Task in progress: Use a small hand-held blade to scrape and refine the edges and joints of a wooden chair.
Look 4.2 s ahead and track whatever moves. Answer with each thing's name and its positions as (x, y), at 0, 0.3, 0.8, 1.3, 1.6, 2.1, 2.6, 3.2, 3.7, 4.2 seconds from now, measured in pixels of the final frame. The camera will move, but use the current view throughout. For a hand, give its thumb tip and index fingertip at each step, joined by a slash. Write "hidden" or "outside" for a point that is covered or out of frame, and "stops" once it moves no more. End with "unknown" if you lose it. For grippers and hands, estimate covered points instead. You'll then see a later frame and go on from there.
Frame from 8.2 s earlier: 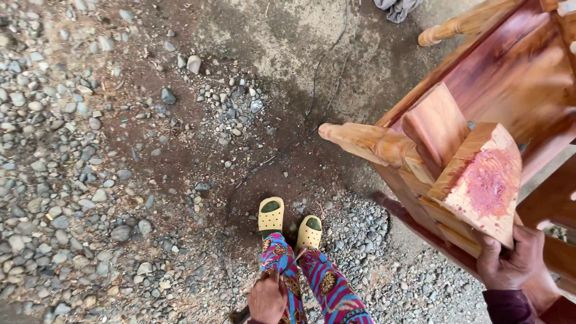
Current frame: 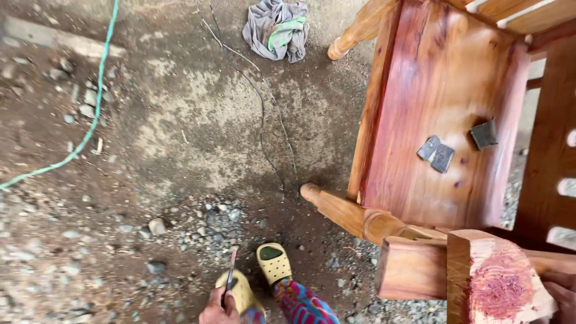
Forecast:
wedge-shaped wood block with red putty: hidden hidden hidden (493, 61) outside outside outside stops
narrow dark metal chisel: (229, 286) (208, 299) (198, 271) (187, 240) (218, 198) (333, 87) (370, 25) (275, 31) (264, 19) (265, 52)
left hand: (230, 294)/(225, 290) (206, 303)/(203, 296) unknown

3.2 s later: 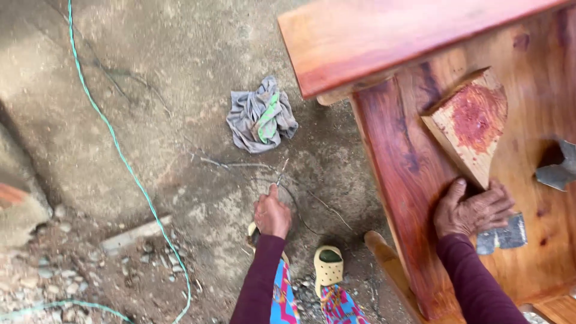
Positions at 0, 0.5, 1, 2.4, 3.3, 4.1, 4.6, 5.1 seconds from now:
narrow dark metal chisel: (272, 200) (262, 159) (270, 231) (393, 187) (385, 173) (381, 170) (386, 170) (391, 174)
left hand: (278, 203)/(272, 184) (266, 164)/(263, 160) (268, 237)/(274, 223) (392, 187)/(386, 173) (384, 172)/(377, 160) (378, 170)/(374, 159) (383, 172)/(379, 159) (387, 175)/(385, 162)
right hand: (461, 182)/(495, 182) (483, 198)/(512, 199) (487, 195)/(521, 198) (477, 202)/(509, 204) (470, 196)/(502, 198) (464, 195)/(496, 195) stops

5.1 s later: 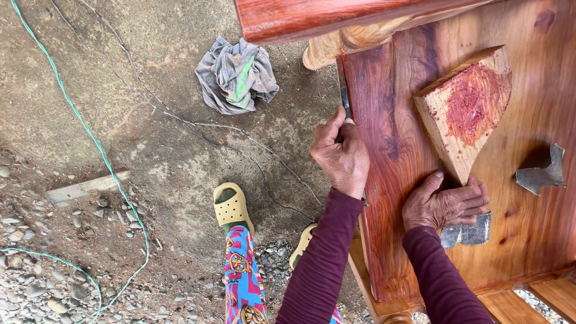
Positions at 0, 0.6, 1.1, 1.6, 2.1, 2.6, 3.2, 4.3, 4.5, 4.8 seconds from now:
narrow dark metal chisel: (348, 121) (342, 140) (347, 129) (343, 123) (347, 130) (347, 132) (348, 143) (340, 135) (335, 142) (337, 141)
left hand: (345, 123)/(343, 106) (339, 139)/(337, 125) (345, 129)/(342, 115) (341, 123)/(338, 109) (346, 132)/(343, 117) (345, 131)/(342, 117) (348, 144)/(347, 131) (337, 140)/(337, 123) (333, 145)/(332, 129) (334, 142)/(332, 128)
right hand: (438, 171)/(473, 178) (439, 175)/(474, 185) (443, 178)/(477, 188) (441, 173)/(475, 184) (443, 178)/(475, 189) (440, 185)/(475, 194) (447, 192)/(482, 201) (449, 193)/(486, 206) (454, 196)/(491, 209) (454, 199)/(491, 210)

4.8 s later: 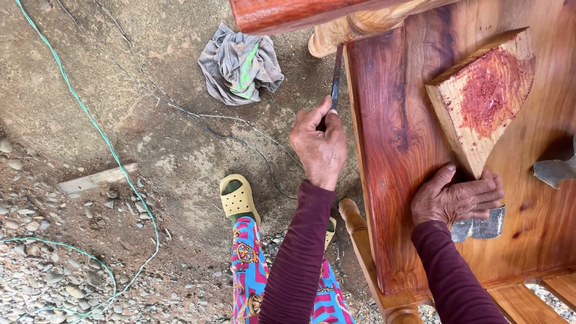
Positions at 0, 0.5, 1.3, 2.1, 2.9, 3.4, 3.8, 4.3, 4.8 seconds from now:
narrow dark metal chisel: (333, 112) (333, 112) (357, 112) (357, 112) (380, 153) (389, 119) (384, 114) (369, 120) (386, 127)
left hand: (330, 113)/(328, 97) (331, 117)/(329, 98) (354, 112)/(352, 98) (358, 112)/(354, 98) (376, 140)/(380, 127) (390, 112)/(383, 83) (388, 110)/(380, 81) (371, 116)/(362, 89) (388, 117)/(375, 86)
right hand: (450, 164)/(485, 173) (452, 162)/(487, 171) (454, 164)/(489, 170) (450, 158)/(482, 167) (458, 153)/(493, 158) (461, 153)/(496, 160) stops

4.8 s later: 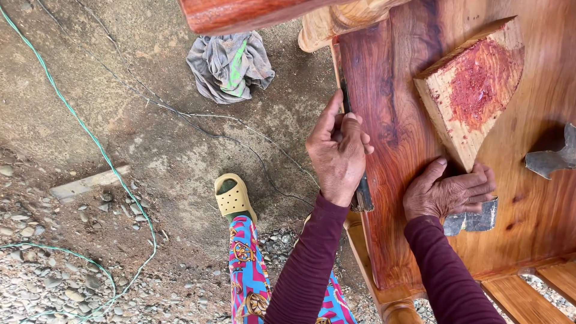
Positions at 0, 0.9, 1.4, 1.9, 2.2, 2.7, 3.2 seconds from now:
narrow dark metal chisel: (351, 128) (338, 128) (321, 152) (322, 166) (318, 186) (307, 223) (273, 239)
left hand: (352, 117)/(339, 89) (340, 124)/(326, 97) (323, 150)/(317, 129) (324, 163)/(322, 154) (321, 179)/(322, 173) (307, 213)/(310, 205) (276, 229)/(275, 218)
right hand: (441, 157)/(479, 163) (447, 169)/(486, 175) (451, 180)/(491, 190) (458, 190)/(498, 200) (460, 188)/(501, 201) (470, 192)/(511, 203) (470, 196)/(509, 197)

